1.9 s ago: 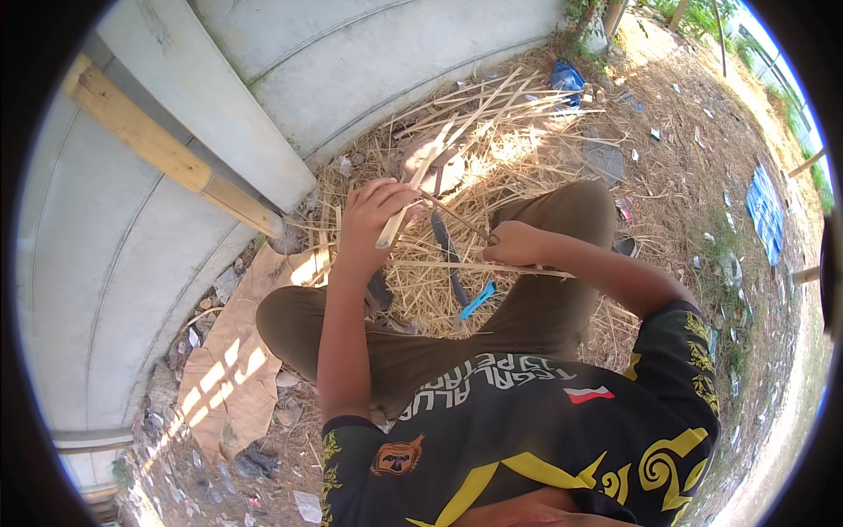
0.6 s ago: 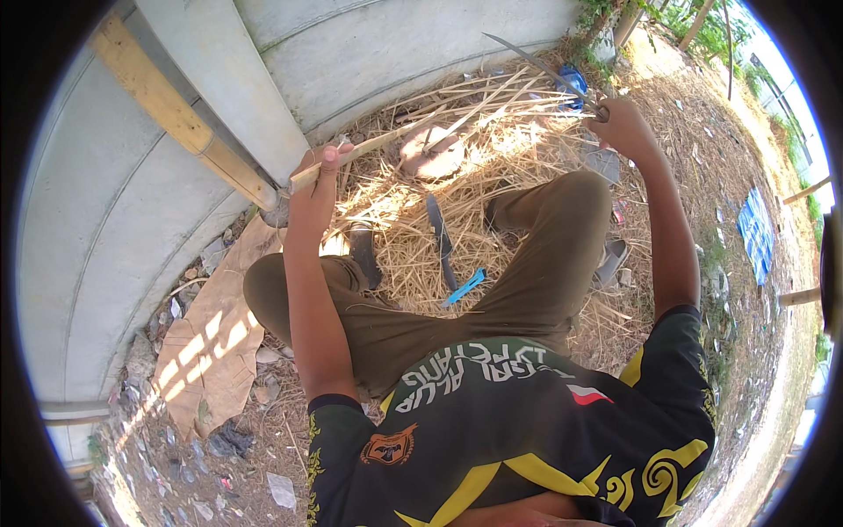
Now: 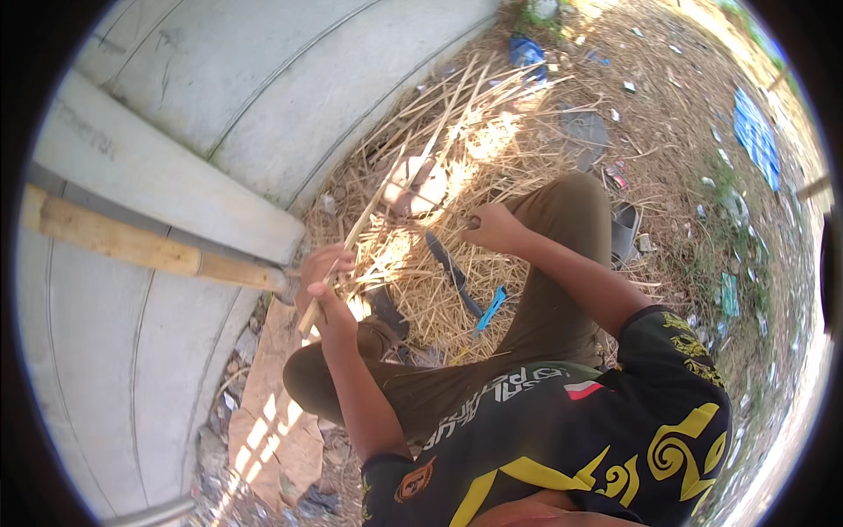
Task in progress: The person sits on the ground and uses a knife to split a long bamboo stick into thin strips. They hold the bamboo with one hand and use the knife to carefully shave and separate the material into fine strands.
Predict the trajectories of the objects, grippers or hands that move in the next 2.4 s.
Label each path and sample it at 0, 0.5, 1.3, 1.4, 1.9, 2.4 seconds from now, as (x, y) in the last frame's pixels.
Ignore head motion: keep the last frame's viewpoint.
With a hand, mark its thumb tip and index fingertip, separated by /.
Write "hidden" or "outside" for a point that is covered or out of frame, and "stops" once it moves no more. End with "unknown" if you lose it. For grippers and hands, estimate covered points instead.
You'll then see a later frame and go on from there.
long bamboo strip: (365, 217) (351, 252) (428, 290) (426, 292) (429, 288) (435, 298)
long knife with dark handle: (441, 206) (429, 206) (371, 202) (370, 205) (371, 203) (371, 197)
left hand: (315, 290)/(348, 262) (292, 377)/(335, 346) unknown
right hand: (463, 236)/(478, 234) (453, 245)/(466, 238) (413, 282)/(416, 265) stops

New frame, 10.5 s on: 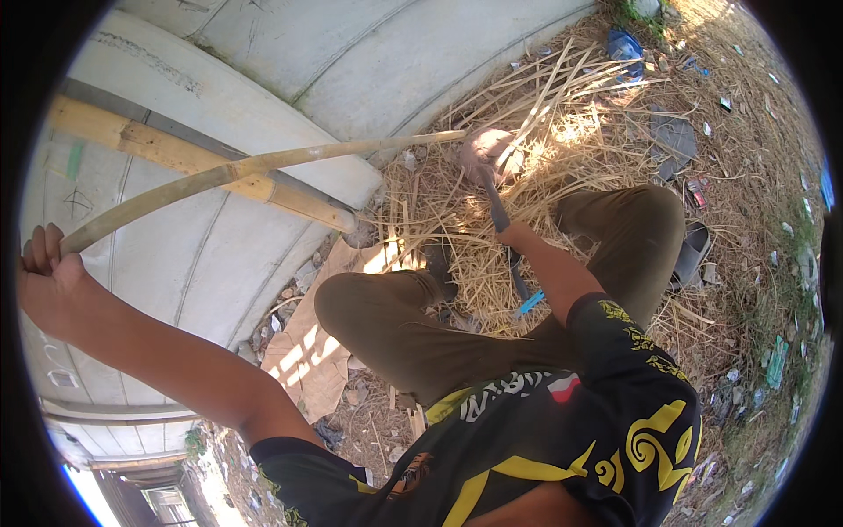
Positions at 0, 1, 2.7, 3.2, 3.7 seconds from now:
long bamboo strip: (250, 165) (396, 270) hidden hidden (386, 33)
long knife with dark handle: (495, 204) (511, 212) (524, 110) (492, 118) (475, 107)
left hand: (46, 236)/(35, 236) (239, 464)/(258, 464) unknown
right hand: (500, 236)/(509, 235) (532, 254)/(537, 258) (496, 162)/(501, 169) (486, 168)/(489, 177) (484, 157)/(486, 169)

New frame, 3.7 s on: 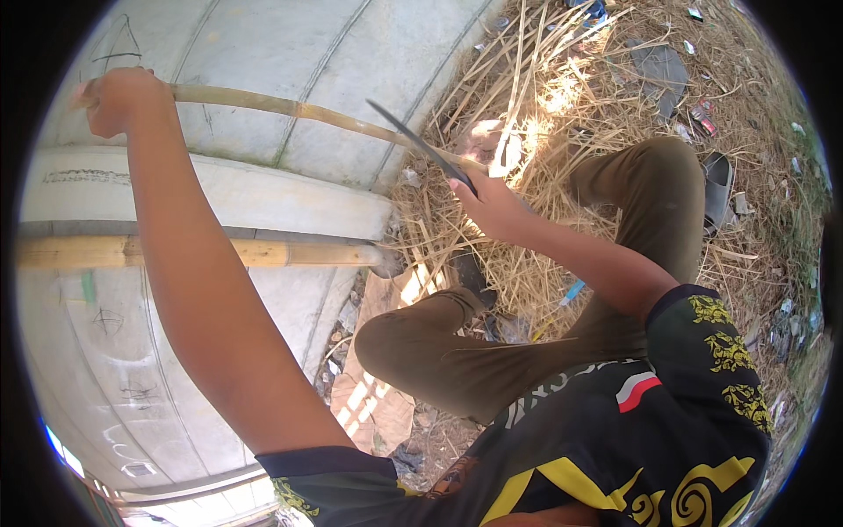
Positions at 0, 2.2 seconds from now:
long bamboo strip: (300, 109) (277, 145)
left hand: (74, 115)/(79, 103) (96, 195)/(86, 154)

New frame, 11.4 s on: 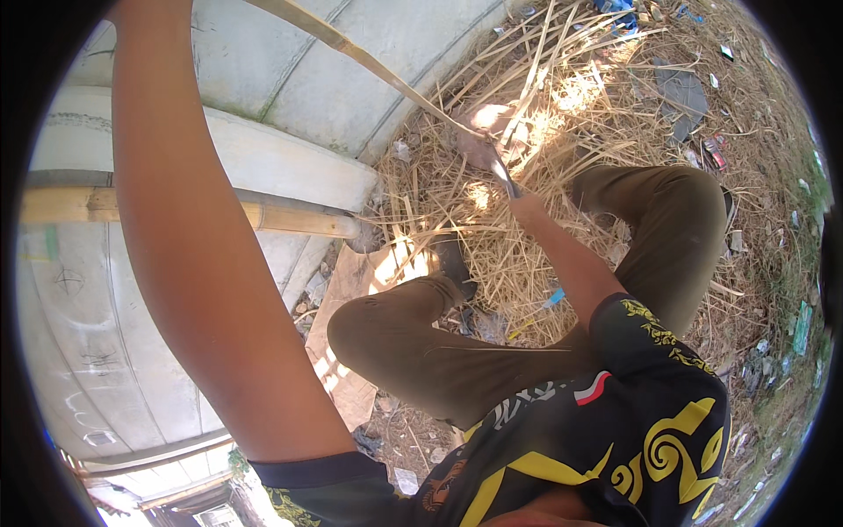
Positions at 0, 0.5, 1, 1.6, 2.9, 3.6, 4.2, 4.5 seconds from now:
long bamboo strip: hidden hidden (298, 86) (274, 108) (286, 111) (282, 102) (288, 113) (288, 104)
long knife with dark handle: (503, 174) (484, 123) (502, 94) (461, 122) (498, 131) (460, 135) (477, 81) (469, 158)
right hand: (508, 197)/(518, 200) (481, 163)/(484, 167) (476, 141)/(473, 149) (471, 170)/(471, 174) (488, 150)/(493, 157) (462, 157)/(473, 168) (472, 109)/(476, 116) (473, 171)/(484, 178)

